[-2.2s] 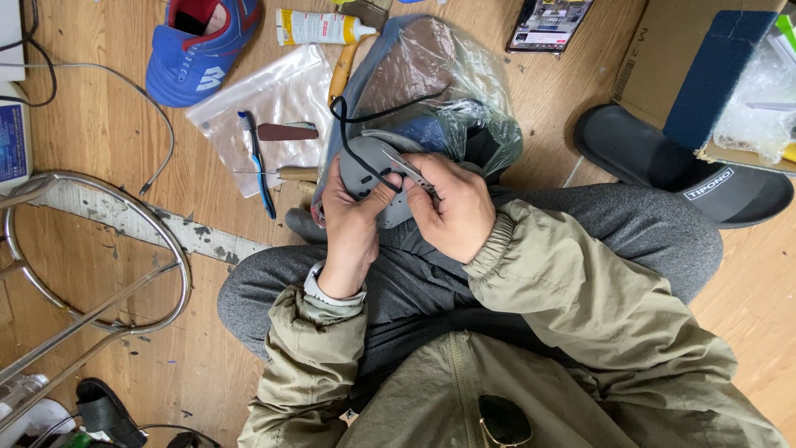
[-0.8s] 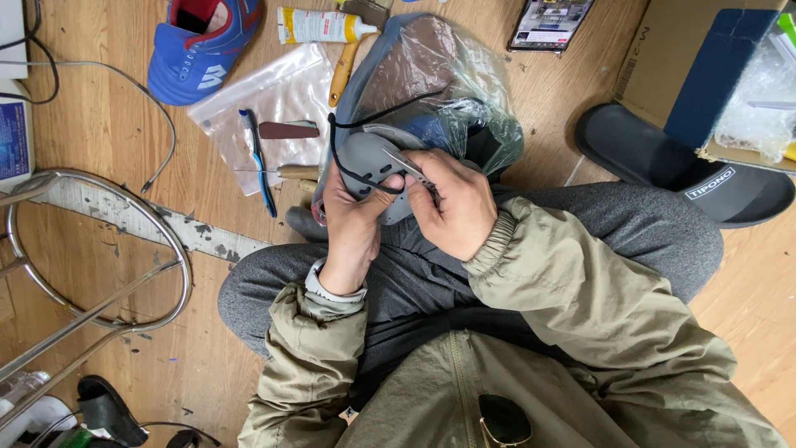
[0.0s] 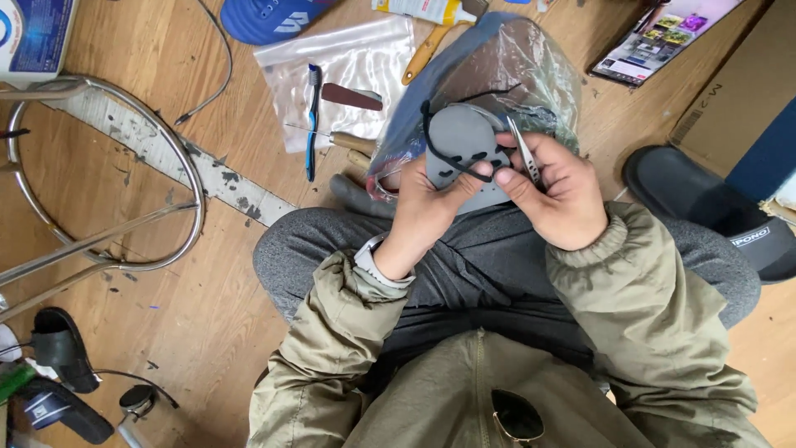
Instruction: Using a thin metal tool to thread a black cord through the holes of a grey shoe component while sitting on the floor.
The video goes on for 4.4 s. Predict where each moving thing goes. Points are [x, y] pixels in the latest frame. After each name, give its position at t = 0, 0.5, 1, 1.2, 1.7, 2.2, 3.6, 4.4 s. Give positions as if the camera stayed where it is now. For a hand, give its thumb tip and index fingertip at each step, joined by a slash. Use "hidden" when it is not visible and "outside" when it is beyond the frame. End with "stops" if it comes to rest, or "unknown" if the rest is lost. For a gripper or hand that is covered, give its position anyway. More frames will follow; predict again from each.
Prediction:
grey perforated insole: [465, 152] [480, 225] [462, 235] [465, 221] [426, 146] [453, 151] [471, 147] [453, 115]
metal tweezers: [524, 152] [503, 159] [481, 163] [492, 150] [487, 117] [498, 102] [540, 84] [456, 147]
black cord: [429, 127] [421, 131] [451, 137] [432, 129] [449, 97] [435, 78] [424, 38] [413, 37]
left hand: [487, 173]/[477, 148] [433, 142]/[415, 88] [439, 172]/[472, 162] [444, 166]/[447, 145] [454, 160]/[360, 111] [388, 147]/[447, 124] [428, 149]/[414, 119] [425, 143]/[404, 121]
right hand: [499, 170]/[500, 144] [502, 190]/[479, 181] [481, 191]/[464, 191] [479, 176]/[466, 171] [464, 133]/[456, 117] [479, 122]/[477, 110] [529, 98]/[534, 83] [462, 153]/[467, 145]

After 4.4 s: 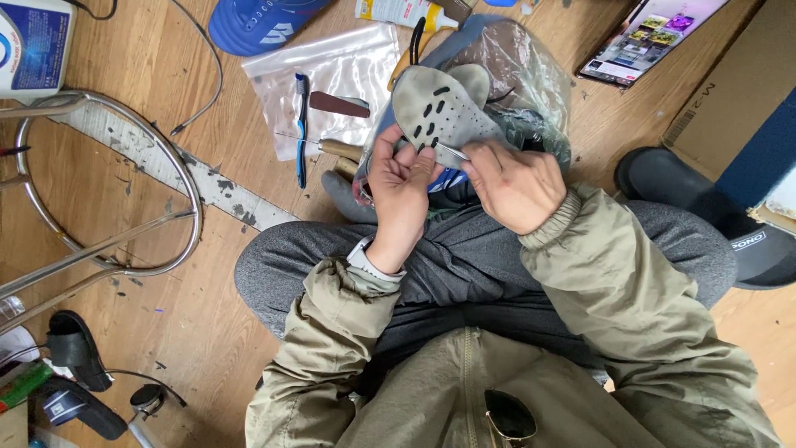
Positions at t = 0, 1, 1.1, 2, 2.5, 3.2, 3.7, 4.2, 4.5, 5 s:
metal tweezers: [458, 154] [469, 159] [469, 159] [467, 163] [468, 164] [471, 166] [476, 153] [470, 155] [462, 165] [476, 167]
black cord: [417, 45] [427, 56] [423, 54] [420, 58] [416, 62] [416, 65] [417, 56] [421, 56] [421, 60] [426, 65]
left hand: [426, 149]/[406, 127] [421, 149]/[428, 139] [418, 149]/[426, 140] [425, 151]/[427, 145] [429, 152]/[436, 137] [433, 153]/[438, 138] [427, 149]/[429, 135] [427, 153]/[430, 138] [426, 153]/[429, 138] [425, 158]/[422, 138]
right hand: [463, 160]/[469, 153] [487, 159]/[474, 149] [487, 158]/[477, 153] [480, 163]/[487, 178] [481, 160]/[479, 162] [478, 163]/[484, 166] [486, 154]/[481, 144] [484, 157]/[474, 140] [493, 172]/[470, 152] [497, 162]/[488, 188]

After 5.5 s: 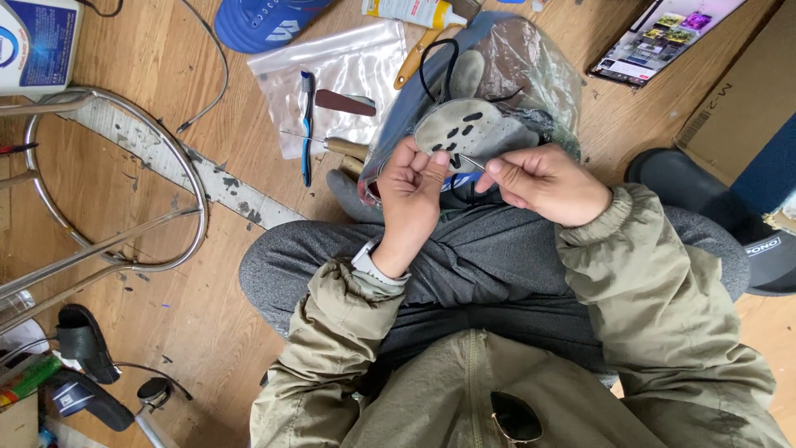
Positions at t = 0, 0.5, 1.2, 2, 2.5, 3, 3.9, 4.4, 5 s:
grey perforated insole: [475, 132] [473, 130] [476, 131] [476, 141] [466, 146] [462, 136] [464, 138] [460, 131] [472, 137]
metal tweezers: [479, 164] [480, 168] [477, 163] [481, 171] [478, 172] [484, 158] [468, 177] [492, 159] [482, 170]
black cord: [437, 67] [437, 67] [442, 69] [439, 82] [445, 80] [441, 67] [449, 76] [430, 78] [440, 89]
left hand: [439, 154]/[438, 135] [436, 152]/[438, 138] [445, 155]/[446, 140] [453, 164]/[450, 148] [450, 162]/[446, 147] [436, 154]/[432, 128] [432, 157]/[430, 132] [426, 158]/[415, 128] [447, 161]/[444, 139]
right hand: [494, 162]/[481, 190] [495, 165]/[482, 192] [492, 161]/[489, 192] [494, 169]/[503, 182] [485, 172]/[489, 169] [499, 164]/[496, 160] [490, 175]/[481, 162] [513, 159]/[507, 180] [502, 164]/[488, 190]

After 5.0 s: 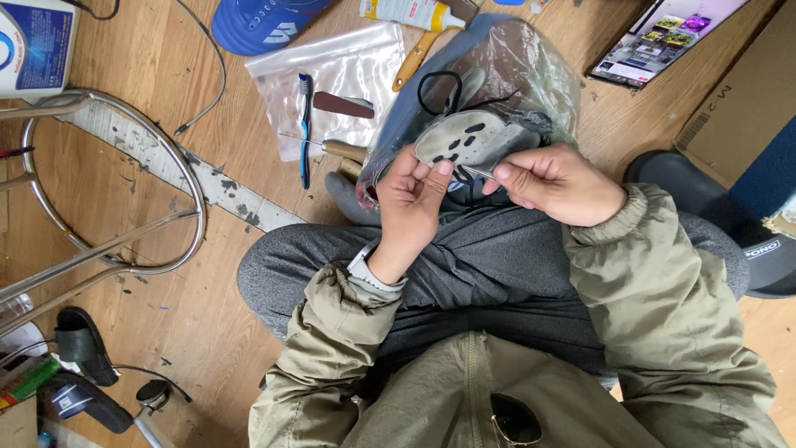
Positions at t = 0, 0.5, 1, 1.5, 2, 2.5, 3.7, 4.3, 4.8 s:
grey perforated insole: [473, 139] [467, 143] [454, 139] [447, 135] [455, 130] [463, 136] [448, 137] [444, 129] [442, 129]
metal tweezers: [483, 173] [480, 179] [497, 148] [485, 160] [478, 159] [464, 167] [465, 166] [545, 97] [540, 95]
black cord: [439, 91] [458, 90] [447, 81] [444, 79] [441, 79] [445, 91] [454, 92] [439, 77] [438, 77]
left hand: [447, 164]/[444, 141] [444, 162]/[444, 140] [422, 155]/[416, 129] [421, 155]/[415, 131] [428, 155]/[420, 133] [437, 160]/[424, 135] [430, 148]/[424, 147] [410, 136]/[407, 142] [409, 137]/[407, 141]
right hand: [502, 166]/[488, 193] [495, 176]/[486, 197] [515, 152]/[510, 155] [499, 165]/[493, 154] [485, 166]/[484, 156] [481, 167]/[482, 183] [477, 162]/[474, 152] [543, 105]/[553, 86] [542, 111]/[551, 83]

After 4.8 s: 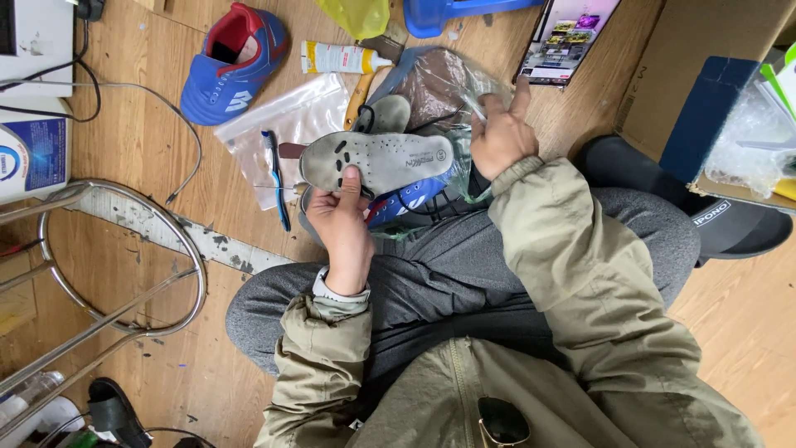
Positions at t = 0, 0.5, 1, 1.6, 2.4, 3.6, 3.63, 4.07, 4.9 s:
grey perforated insole: [377, 161] [373, 160] [372, 160] [374, 162] [377, 163] [390, 158] stops
metal tweezers: [476, 109] [428, 171] [418, 151] [420, 146] [406, 153] [398, 180] stops
left hand: [348, 173]/[349, 177] [343, 174]/[341, 172] [344, 175]/[342, 168] [345, 179]/[345, 172] [349, 179]/[349, 168] [364, 183]/[366, 171] stops
right hand: [481, 123]/[484, 97] [438, 167]/[439, 151] [433, 161]/[429, 150] [430, 160]/[429, 142] [419, 161]/[417, 155] [406, 184]/[409, 178] [406, 184]/[410, 179] [405, 184]/[411, 180] [408, 186]/[418, 186]

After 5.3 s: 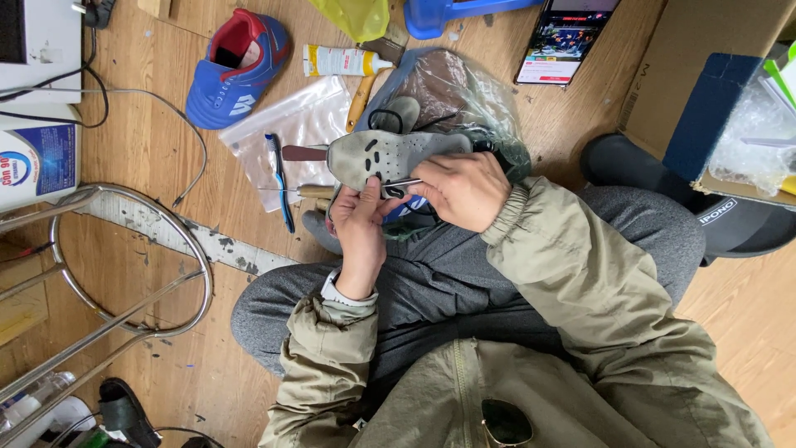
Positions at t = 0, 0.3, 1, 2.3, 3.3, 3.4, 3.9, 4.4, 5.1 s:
metal tweezers: [405, 183] [409, 183] [400, 180] [403, 184] [404, 189] [403, 185] [406, 188] [485, 105] [513, 102]
left hand: [368, 184]/[371, 168] [371, 186]/[372, 168] [367, 184]/[368, 163] [370, 183]/[376, 167] [376, 180]/[386, 184] [371, 182]/[377, 177] [375, 185]/[379, 172] [361, 179]/[368, 172] [364, 180]/[371, 173]
right hand: [411, 183]/[425, 183] [409, 181]/[422, 182] [409, 178]/[407, 175] [413, 174]/[418, 184] [402, 184]/[424, 188] [410, 184]/[420, 185] [409, 180]/[426, 189] [507, 111]/[490, 82] [534, 86]/[532, 44]

